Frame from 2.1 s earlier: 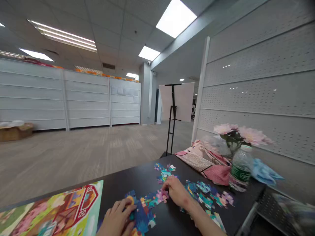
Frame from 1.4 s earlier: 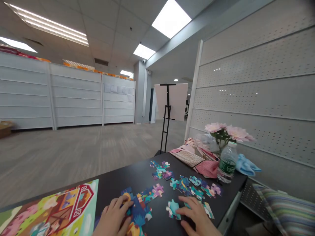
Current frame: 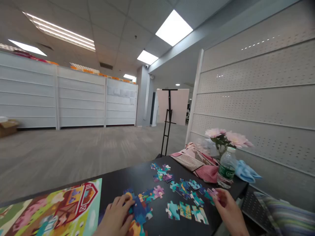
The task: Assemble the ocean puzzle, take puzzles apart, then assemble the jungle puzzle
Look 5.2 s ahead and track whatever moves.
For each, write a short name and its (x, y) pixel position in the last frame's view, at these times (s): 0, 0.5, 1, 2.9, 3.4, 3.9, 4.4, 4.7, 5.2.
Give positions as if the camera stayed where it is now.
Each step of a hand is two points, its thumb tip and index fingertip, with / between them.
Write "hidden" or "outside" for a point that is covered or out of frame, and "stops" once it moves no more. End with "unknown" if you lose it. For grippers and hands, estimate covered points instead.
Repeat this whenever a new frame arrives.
pink and teal puzzle piece: (213, 194) (165, 216) (160, 200) stops
purple puzzle piece: (167, 178) (167, 178) (167, 178) (167, 178) (167, 178) (173, 185) (171, 199) (170, 198) (171, 196)
right hand: (211, 194)/(212, 191) (165, 203)/(164, 198) (165, 199)/(162, 199) (202, 196)/(199, 198) (182, 179)/(178, 180) (172, 180)/(167, 179) (171, 191)/(170, 193) (170, 191)/(170, 191) (172, 193)/(168, 191)

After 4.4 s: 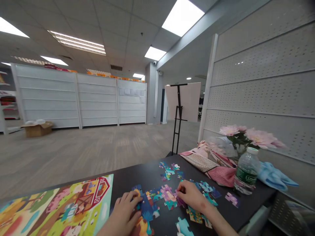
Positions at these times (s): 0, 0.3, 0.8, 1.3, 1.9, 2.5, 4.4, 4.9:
right hand: (179, 192)/(179, 194) (179, 192)/(179, 192) (181, 194)/(177, 192) (182, 194)/(180, 195) (182, 199)/(176, 194) (190, 188)/(184, 188) (175, 167)/(172, 166) (169, 176)/(166, 173)

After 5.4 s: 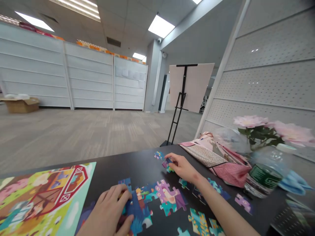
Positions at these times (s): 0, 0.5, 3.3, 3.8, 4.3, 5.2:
dark blue and green puzzle piece: (168, 167) (202, 218) hidden hidden hidden hidden
puzzle piece with yellow leaves: (198, 222) (198, 222) (198, 235) (198, 235) outside outside
right hand: (170, 164)/(165, 161) (205, 213)/(197, 202) outside outside outside (171, 174)/(166, 167)

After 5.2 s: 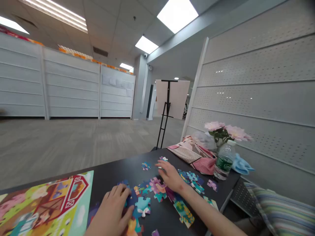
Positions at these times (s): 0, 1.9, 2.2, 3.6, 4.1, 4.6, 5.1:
white and teal puzzle piece: (212, 204) hidden hidden (178, 223) stops
dark teal puzzle piece with white tabs: hidden (203, 192) (203, 192) (203, 192) (200, 190) (176, 214) (164, 219)

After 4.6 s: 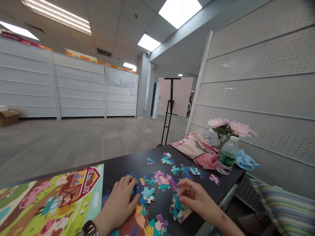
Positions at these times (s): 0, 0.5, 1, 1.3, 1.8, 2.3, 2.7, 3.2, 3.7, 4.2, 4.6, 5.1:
light teal puzzle piece: (148, 195) (148, 195) (148, 195) (148, 195) (148, 195) (148, 195) (148, 195) (148, 195) (148, 195) (148, 195) (150, 196) (164, 200)
puzzle piece with yellow leaves: (186, 200) (186, 200) (186, 200) (186, 200) (186, 200) (186, 200) (186, 200) hidden hidden hidden (180, 204) (180, 206)
white and teal puzzle piece: (179, 212) (179, 212) (179, 212) (179, 212) (179, 212) (179, 212) (179, 212) (175, 210) (174, 217) (174, 214) stops
dark teal puzzle piece with white tabs: (177, 201) (167, 204) (188, 177) (197, 186) stops
left hand: (138, 193)/(139, 189) (138, 193)/(138, 189) (138, 193)/(139, 189) (138, 193)/(139, 189) (139, 193)/(140, 189) (139, 194)/(139, 186) (139, 195)/(139, 187) (140, 196)/(140, 188) (137, 195)/(140, 189) (144, 198)/(142, 191) (152, 203)/(151, 191) (161, 210)/(168, 207)
right hand: (179, 198)/(177, 188) (165, 194)/(164, 189) (189, 167)/(189, 167) (197, 179)/(196, 178) (184, 163)/(181, 164) (167, 151)/(167, 149) (169, 186)/(166, 182) (173, 214)/(170, 219) (175, 226)/(171, 225) (188, 208)/(182, 210) (189, 201)/(183, 204) (187, 199)/(184, 204)

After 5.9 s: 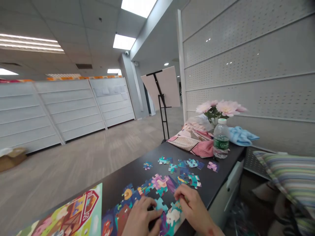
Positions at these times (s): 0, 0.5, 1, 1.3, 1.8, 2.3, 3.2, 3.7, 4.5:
puzzle piece with yellow leaves: (178, 206) (177, 207) (183, 200) (183, 200) (183, 200) (183, 200) (183, 200) hidden hidden
dark teal puzzle piece with white tabs: (194, 180) (194, 180) (194, 180) (192, 180) (151, 205) (146, 214) (148, 207) hidden hidden
blue patterned puzzle piece: (148, 166) (148, 166) (148, 166) (148, 166) (148, 166) (148, 166) (148, 166) (146, 165) (145, 175)
right hand: (180, 197)/(177, 202) (180, 200)/(174, 204) (197, 186)/(196, 175) (195, 186)/(195, 176) (156, 200)/(155, 196) (154, 205)/(147, 210) (152, 219)/(151, 225) (147, 169)/(148, 164) (148, 171)/(144, 171)

